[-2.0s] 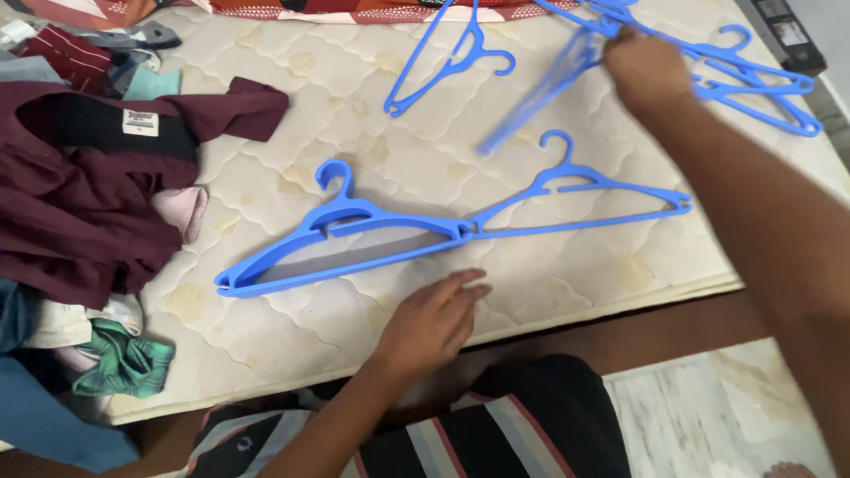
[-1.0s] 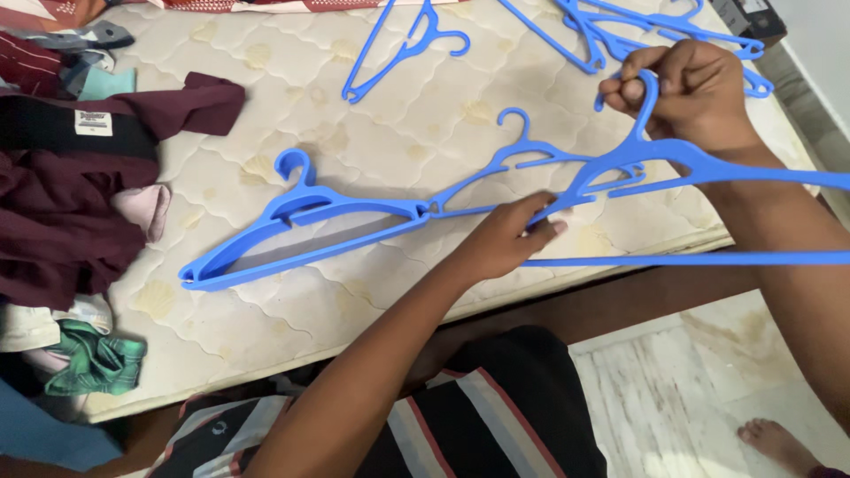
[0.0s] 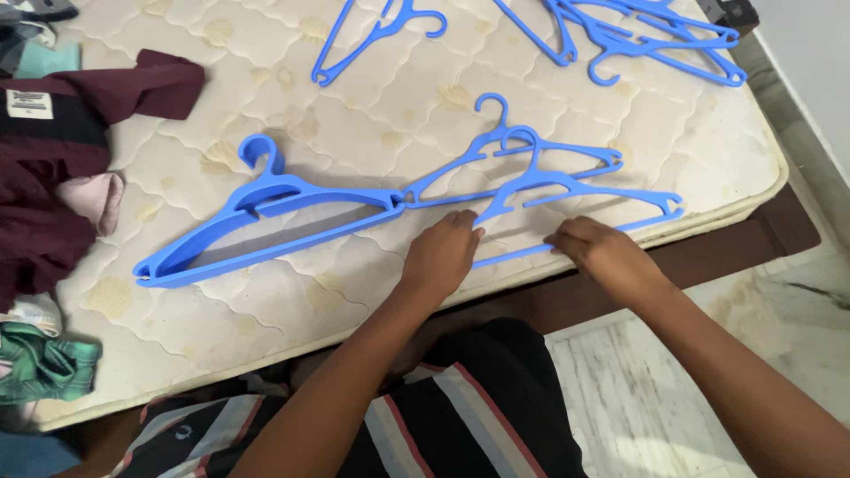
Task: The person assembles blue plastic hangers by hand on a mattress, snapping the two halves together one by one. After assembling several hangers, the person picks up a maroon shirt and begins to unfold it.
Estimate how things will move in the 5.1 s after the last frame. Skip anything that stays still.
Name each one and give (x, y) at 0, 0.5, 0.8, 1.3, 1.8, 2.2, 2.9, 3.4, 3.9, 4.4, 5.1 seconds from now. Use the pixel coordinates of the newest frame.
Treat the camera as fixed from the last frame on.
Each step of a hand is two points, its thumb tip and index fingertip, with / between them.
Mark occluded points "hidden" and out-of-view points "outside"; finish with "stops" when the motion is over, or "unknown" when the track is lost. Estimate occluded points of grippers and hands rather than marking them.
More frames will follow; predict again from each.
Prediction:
blue plastic hanger: (551, 208) (546, 164) (528, 159) stops
blue plastic hanger: (372, 24) (372, 24) (372, 24) (372, 24) (372, 24) (372, 24) (372, 24) (372, 24) outside (590, 172) (567, 171)
left hand: (480, 234)/(471, 222) (473, 259)/(484, 230) (466, 261)/(467, 221) (468, 262)/(458, 216) (460, 264)/(458, 220) (460, 266)/(461, 225) (466, 267)/(467, 226) (394, 111)/(392, 66) (384, 71)/(374, 61) (444, 230)/(446, 258) (464, 218)/(460, 188)
right hand: (577, 258)/(551, 241) (560, 205)/(553, 195) (548, 197)/(537, 189) (535, 192)/(531, 182) (529, 203)/(512, 182) (527, 203)/(504, 179) (531, 198)/(517, 171) (534, 201)/(548, 164) (568, 242)/(603, 201) (686, 177)/(683, 154) (671, 186)/(665, 187)

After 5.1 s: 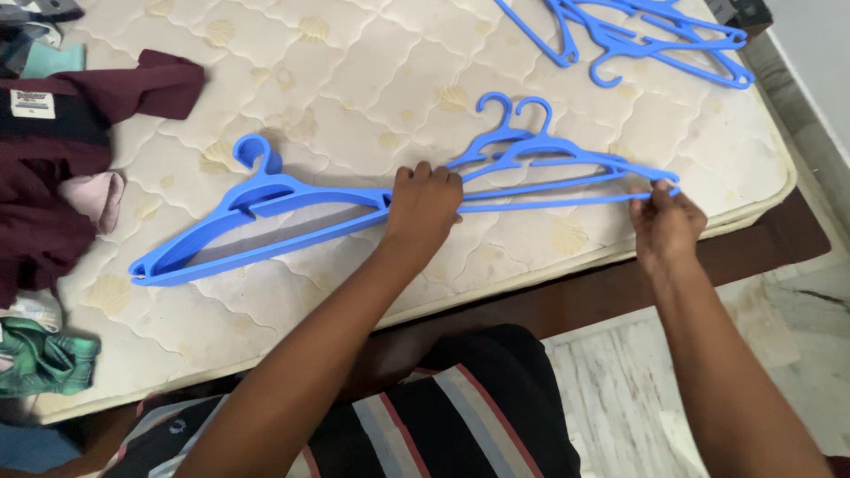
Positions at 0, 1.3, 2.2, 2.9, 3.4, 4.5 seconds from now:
blue plastic hanger: (545, 173) (505, 164) (512, 164) (509, 163) (510, 165) (513, 172)
left hand: (453, 219)/(449, 189) (414, 197)/(421, 188) (423, 198)/(430, 193) (428, 198)/(432, 194) (429, 198)/(433, 193) (425, 201)/(429, 202)
right hand: (659, 182)/(653, 184) (625, 162)/(617, 161) (618, 156)/(605, 167) (613, 160)/(601, 171) (615, 162)/(603, 172) (619, 96)/(626, 88)

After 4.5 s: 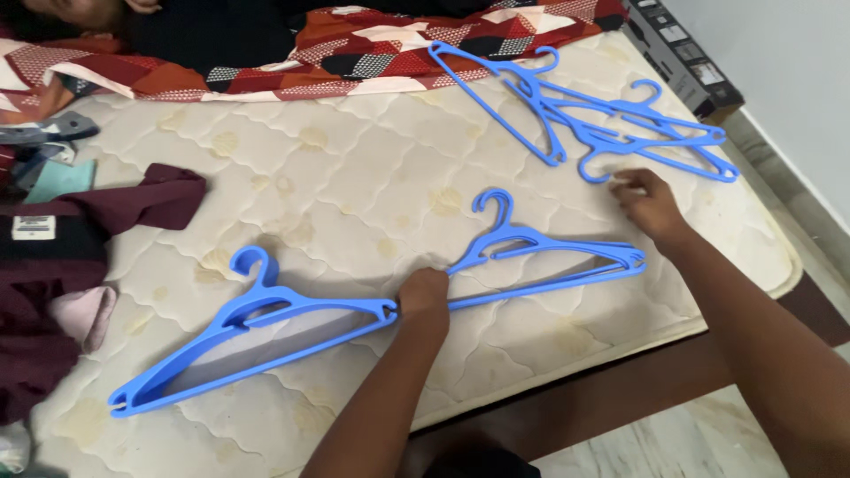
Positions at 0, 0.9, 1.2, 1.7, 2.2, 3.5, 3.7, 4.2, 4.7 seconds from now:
blue plastic hanger: (515, 262) (512, 266) (510, 260) (517, 253) (514, 285) hidden hidden hidden hidden
blue plastic hanger: (511, 96) (511, 101) (492, 117) (486, 186) (494, 291) (516, 287) (508, 282) (509, 275) (510, 270)
left hand: (428, 289)/(433, 289) (431, 290)/(435, 287) (431, 288)/(437, 285) (435, 281)/(440, 271) (459, 291)/(460, 262) (484, 320)/(467, 243) (485, 317)/(468, 241) (482, 314)/(466, 239) (480, 311)/(463, 237)
right hand: (612, 188)/(618, 177) (522, 190)/(542, 162) (518, 175)/(534, 176) (569, 222)/(573, 224) (603, 277)/(604, 268) (628, 231)/(607, 231) (633, 221)/(597, 226) (628, 229)/(600, 237) (627, 223)/(597, 235)

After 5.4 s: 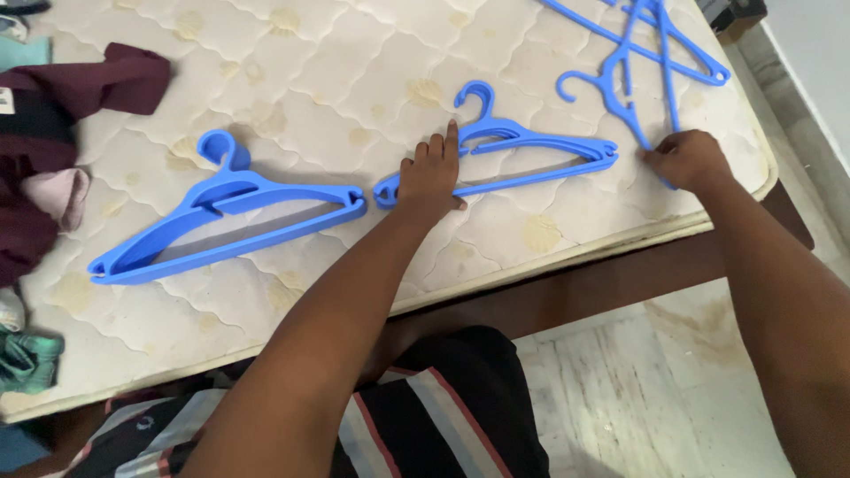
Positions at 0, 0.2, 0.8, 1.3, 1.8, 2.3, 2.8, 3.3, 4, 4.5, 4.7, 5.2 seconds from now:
blue plastic hanger: (644, 82) (665, 63) (654, 95) (537, 162) (505, 153) (494, 149) (490, 149) (494, 147) (498, 144) (500, 142) (498, 138) hidden
blue plastic hanger: (644, 27) (644, 27) (644, 27) (644, 27) (644, 27) (644, 27) (644, 27) (644, 27) (647, 14) (667, 68) (657, 37) (495, 139)
left hand: (463, 210)/(450, 123) (477, 204)/(463, 117) (555, 172)/(563, 165) (463, 162)/(471, 170) (445, 175)/(432, 158) (440, 208)/(427, 160) (428, 199)/(427, 170) (422, 194)/(427, 173) (425, 200)/(426, 165) (426, 187)/(429, 161) (435, 197)/(429, 152) (446, 187)/(439, 152)
right hand: (643, 156)/(661, 157) (669, 129)/(677, 145) (538, 211)/(552, 189) (572, 204)/(554, 188) (551, 189)/(530, 177) (539, 181)/(521, 172) (526, 185)/(519, 174) (522, 175)/(534, 160) (628, 109)/(667, 57) (650, 121)/(660, 119) (654, 114)/(666, 108) (565, 177)/(567, 170)

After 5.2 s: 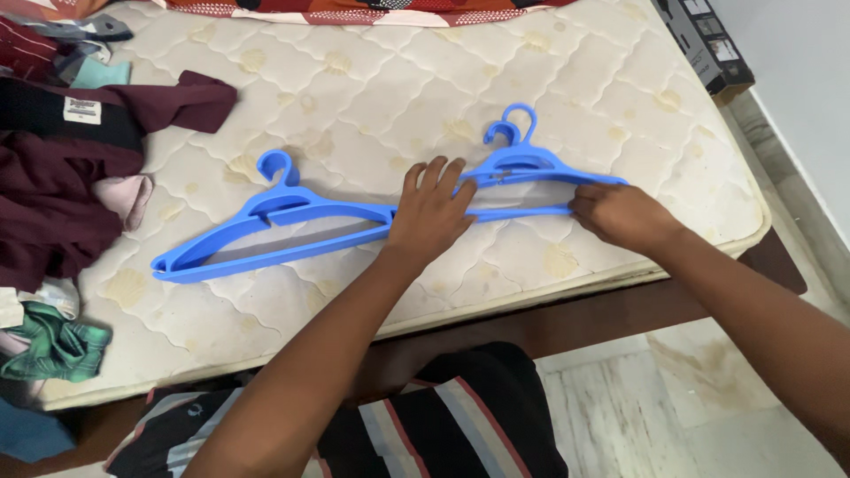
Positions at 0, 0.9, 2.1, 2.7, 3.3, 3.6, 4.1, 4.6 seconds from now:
stack of blue plastic hangers: (279, 224) (279, 224) (279, 224) (279, 224) (279, 224) (279, 224) (279, 224) (281, 242)
blue plastic hanger: (518, 179) (514, 189) (610, 142) (638, 124) (630, 129) (624, 134) stops
left hand: (471, 219)/(467, 188) (469, 245)/(467, 177) (550, 187)/(542, 155) (590, 176)/(572, 142) (588, 179)/(565, 119) (576, 184)/(562, 109) (377, 266)/(352, 215) (296, 300)/(292, 255)
right hand: (576, 217)/(577, 211) (568, 220)/(569, 210) (519, 266)/(523, 265) (510, 252)/(521, 267) (506, 252)/(513, 256) (505, 256)/(515, 261) (523, 263)/(532, 267) (486, 246)/(507, 263)

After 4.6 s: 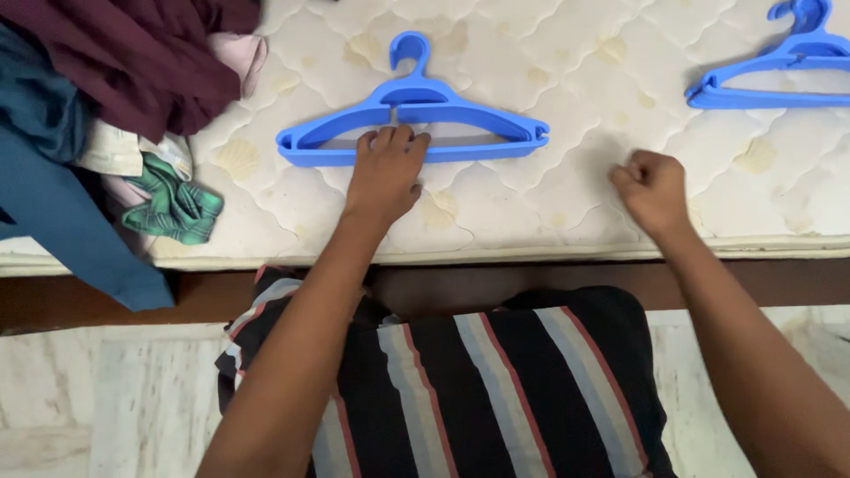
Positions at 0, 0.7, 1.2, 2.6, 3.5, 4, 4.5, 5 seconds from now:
stack of blue plastic hangers: (412, 122) (415, 130) (412, 137) (413, 156) (415, 149) (420, 149) (423, 146) (426, 141)
left hand: (414, 186)/(425, 137) (395, 166)/(402, 165) (400, 170)/(405, 168) (422, 207)/(412, 184) (316, 99)/(310, 91) (320, 129)/(297, 156) (310, 127)/(298, 151) (312, 120)/(307, 144)
right hand: (616, 172)/(635, 193) (466, 178)/(464, 155) (458, 188)/(466, 175) (449, 210)/(457, 196) (517, 165)/(527, 142) (537, 143)/(516, 166) (538, 160)/(526, 138) (550, 148)/(527, 144)

